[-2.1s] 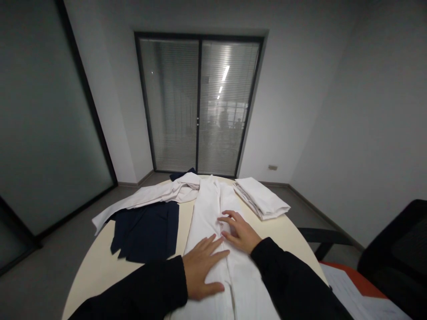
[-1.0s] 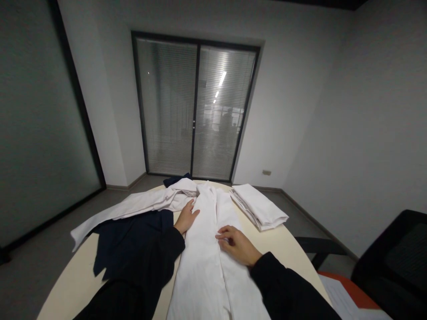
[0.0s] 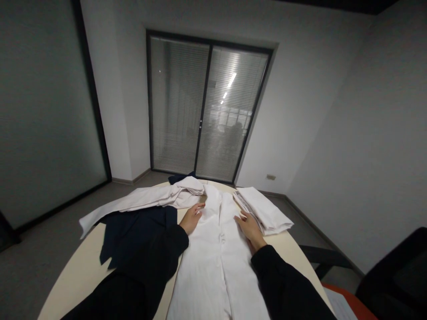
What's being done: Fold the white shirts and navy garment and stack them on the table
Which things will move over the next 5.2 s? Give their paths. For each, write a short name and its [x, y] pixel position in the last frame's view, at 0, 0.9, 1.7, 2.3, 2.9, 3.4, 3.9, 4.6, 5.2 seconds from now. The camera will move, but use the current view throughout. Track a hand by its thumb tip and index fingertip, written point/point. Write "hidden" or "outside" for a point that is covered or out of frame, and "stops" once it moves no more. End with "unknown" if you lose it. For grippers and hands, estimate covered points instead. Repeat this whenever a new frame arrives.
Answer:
white collared shirt: [216, 252] [221, 257] [226, 276] [224, 276] [225, 281] [225, 276] [226, 280] [224, 287] [220, 282]
left hand: [204, 213]/[206, 205] [205, 210]/[203, 213] [205, 240]/[208, 232] [203, 233]/[206, 214] [206, 251]/[209, 236] [206, 239]/[209, 231] [196, 227]/[198, 239] [197, 235]/[194, 237] [195, 246]/[198, 235]
right hand: [234, 215]/[235, 209] [236, 220]/[231, 209] [243, 251]/[235, 241] [233, 243]/[228, 224] [234, 261]/[230, 237] [237, 247]/[232, 228] [248, 254]/[240, 253] [260, 264]/[249, 269] [240, 249]/[241, 237]

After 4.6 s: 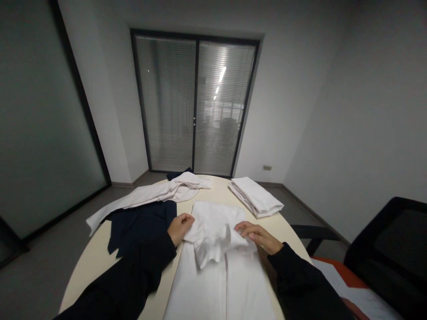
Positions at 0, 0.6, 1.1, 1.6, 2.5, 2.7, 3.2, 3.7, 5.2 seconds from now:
white collared shirt: [218, 253] [216, 253] [216, 255] [215, 252] [216, 251] stops
left hand: [194, 219]/[193, 222] [194, 230]/[196, 221] [194, 226]/[194, 229] [195, 224]/[194, 226] [199, 229]/[197, 222] [195, 233]/[198, 222] [190, 240]/[203, 228] [192, 234]/[203, 223] [200, 267]/[205, 238]
right hand: [247, 234]/[240, 241] [234, 228]/[235, 220] [239, 225]/[238, 214] [236, 219]/[234, 210] [235, 224]/[232, 217] [236, 226]/[232, 218] [232, 231]/[232, 219] [232, 225]/[234, 215] [229, 269]/[220, 238]

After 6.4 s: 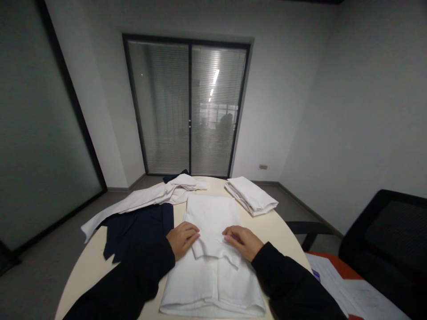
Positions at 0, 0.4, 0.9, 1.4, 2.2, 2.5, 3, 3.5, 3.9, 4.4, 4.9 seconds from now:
white collared shirt: [212, 248] [210, 244] [210, 238] [211, 239] [210, 241] [210, 241] [211, 241] [211, 240] [211, 241] [211, 242] [212, 234]
left hand: [197, 236]/[199, 239] [197, 245]/[200, 235] [184, 241]/[201, 231] [186, 228]/[199, 223] [190, 222]/[187, 214] [195, 231]/[193, 218] [195, 224]/[194, 217] [188, 226]/[196, 216] [189, 229]/[195, 226] [187, 247]/[193, 241] [187, 240]/[201, 230]
right hand: [225, 241]/[227, 242] [221, 247]/[219, 237] [237, 250]/[223, 231] [239, 231]/[225, 224] [234, 228]/[230, 221] [227, 238]/[226, 228] [231, 235]/[229, 222] [235, 230]/[230, 225] [235, 237]/[233, 230] [239, 249]/[239, 244] [239, 245]/[236, 240]

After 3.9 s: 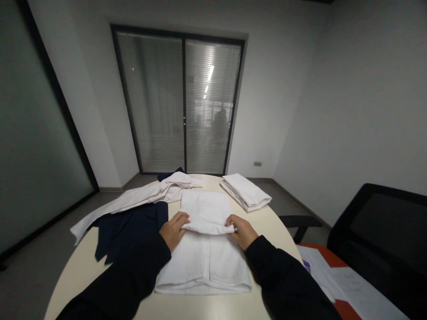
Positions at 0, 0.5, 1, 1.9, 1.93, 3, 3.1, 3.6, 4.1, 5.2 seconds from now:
white collared shirt: [206, 237] [205, 239] [207, 230] [206, 226] [205, 227] [206, 230] [206, 230] [206, 223] [206, 227] [206, 231]
left hand: [182, 227]/[189, 223] [181, 245]/[187, 238] [181, 238]/[195, 227] [186, 243]/[198, 234] [187, 244]/[197, 236] [185, 257]/[192, 248] [185, 256]/[190, 251] [186, 240]/[190, 239] [185, 251]/[186, 249] [184, 268]/[186, 258]
right hand: [229, 233]/[227, 226] [232, 244]/[233, 240] [233, 241]/[230, 236] [232, 251]/[230, 243] [232, 252]/[230, 243] [228, 247]/[227, 239] [228, 255]/[227, 242] [228, 247]/[222, 238] [228, 254]/[225, 247] [209, 247]/[205, 221]

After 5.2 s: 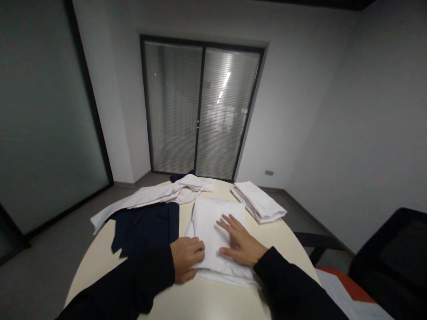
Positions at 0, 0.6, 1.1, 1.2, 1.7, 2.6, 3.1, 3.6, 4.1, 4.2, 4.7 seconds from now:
white collared shirt: [219, 239] [218, 250] [211, 247] [211, 247] [214, 248] [216, 245] [216, 252] [216, 252] [218, 254] stops
left hand: [196, 274]/[199, 264] [211, 233]/[209, 214] [206, 215]/[201, 205] [202, 205]/[196, 201] [198, 204]/[196, 202] [198, 205]/[196, 197] [213, 229]/[212, 213] [217, 245]/[216, 222] [204, 226]/[198, 210] [200, 221]/[194, 206] [202, 215]/[196, 203]
right hand: [223, 257]/[218, 228] [220, 255]/[215, 232] [216, 222]/[217, 208] [217, 223]/[217, 208] [233, 211]/[237, 205] [240, 213]/[238, 208] [220, 229]/[223, 213] [223, 225]/[225, 214] [235, 220]/[237, 208] [239, 216]/[242, 206] [246, 210]/[245, 207]

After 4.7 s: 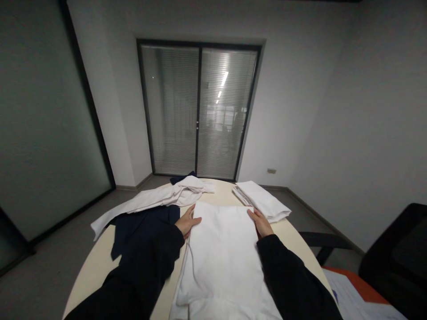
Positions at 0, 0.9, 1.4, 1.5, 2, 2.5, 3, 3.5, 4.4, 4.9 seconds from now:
white collared shirt: [223, 259] [224, 255] [222, 256] [222, 256] [225, 245] [225, 238] [225, 238] [225, 248] stops
left hand: [203, 218]/[196, 205] [203, 218]/[201, 206] [202, 216]/[200, 204] [202, 214]/[198, 202] [203, 226]/[203, 213] [199, 227]/[202, 211] [200, 226]/[200, 219] [198, 217]/[192, 219] [221, 249]/[224, 224] [219, 275]/[232, 242]
right hand: [248, 211]/[247, 208] [252, 210]/[251, 205] [252, 208]/[248, 207] [249, 212]/[243, 212] [242, 225]/[242, 211] [244, 228]/[242, 215] [246, 232]/[242, 219] [247, 234]/[240, 228] [244, 230]/[241, 226] [243, 230]/[240, 225]

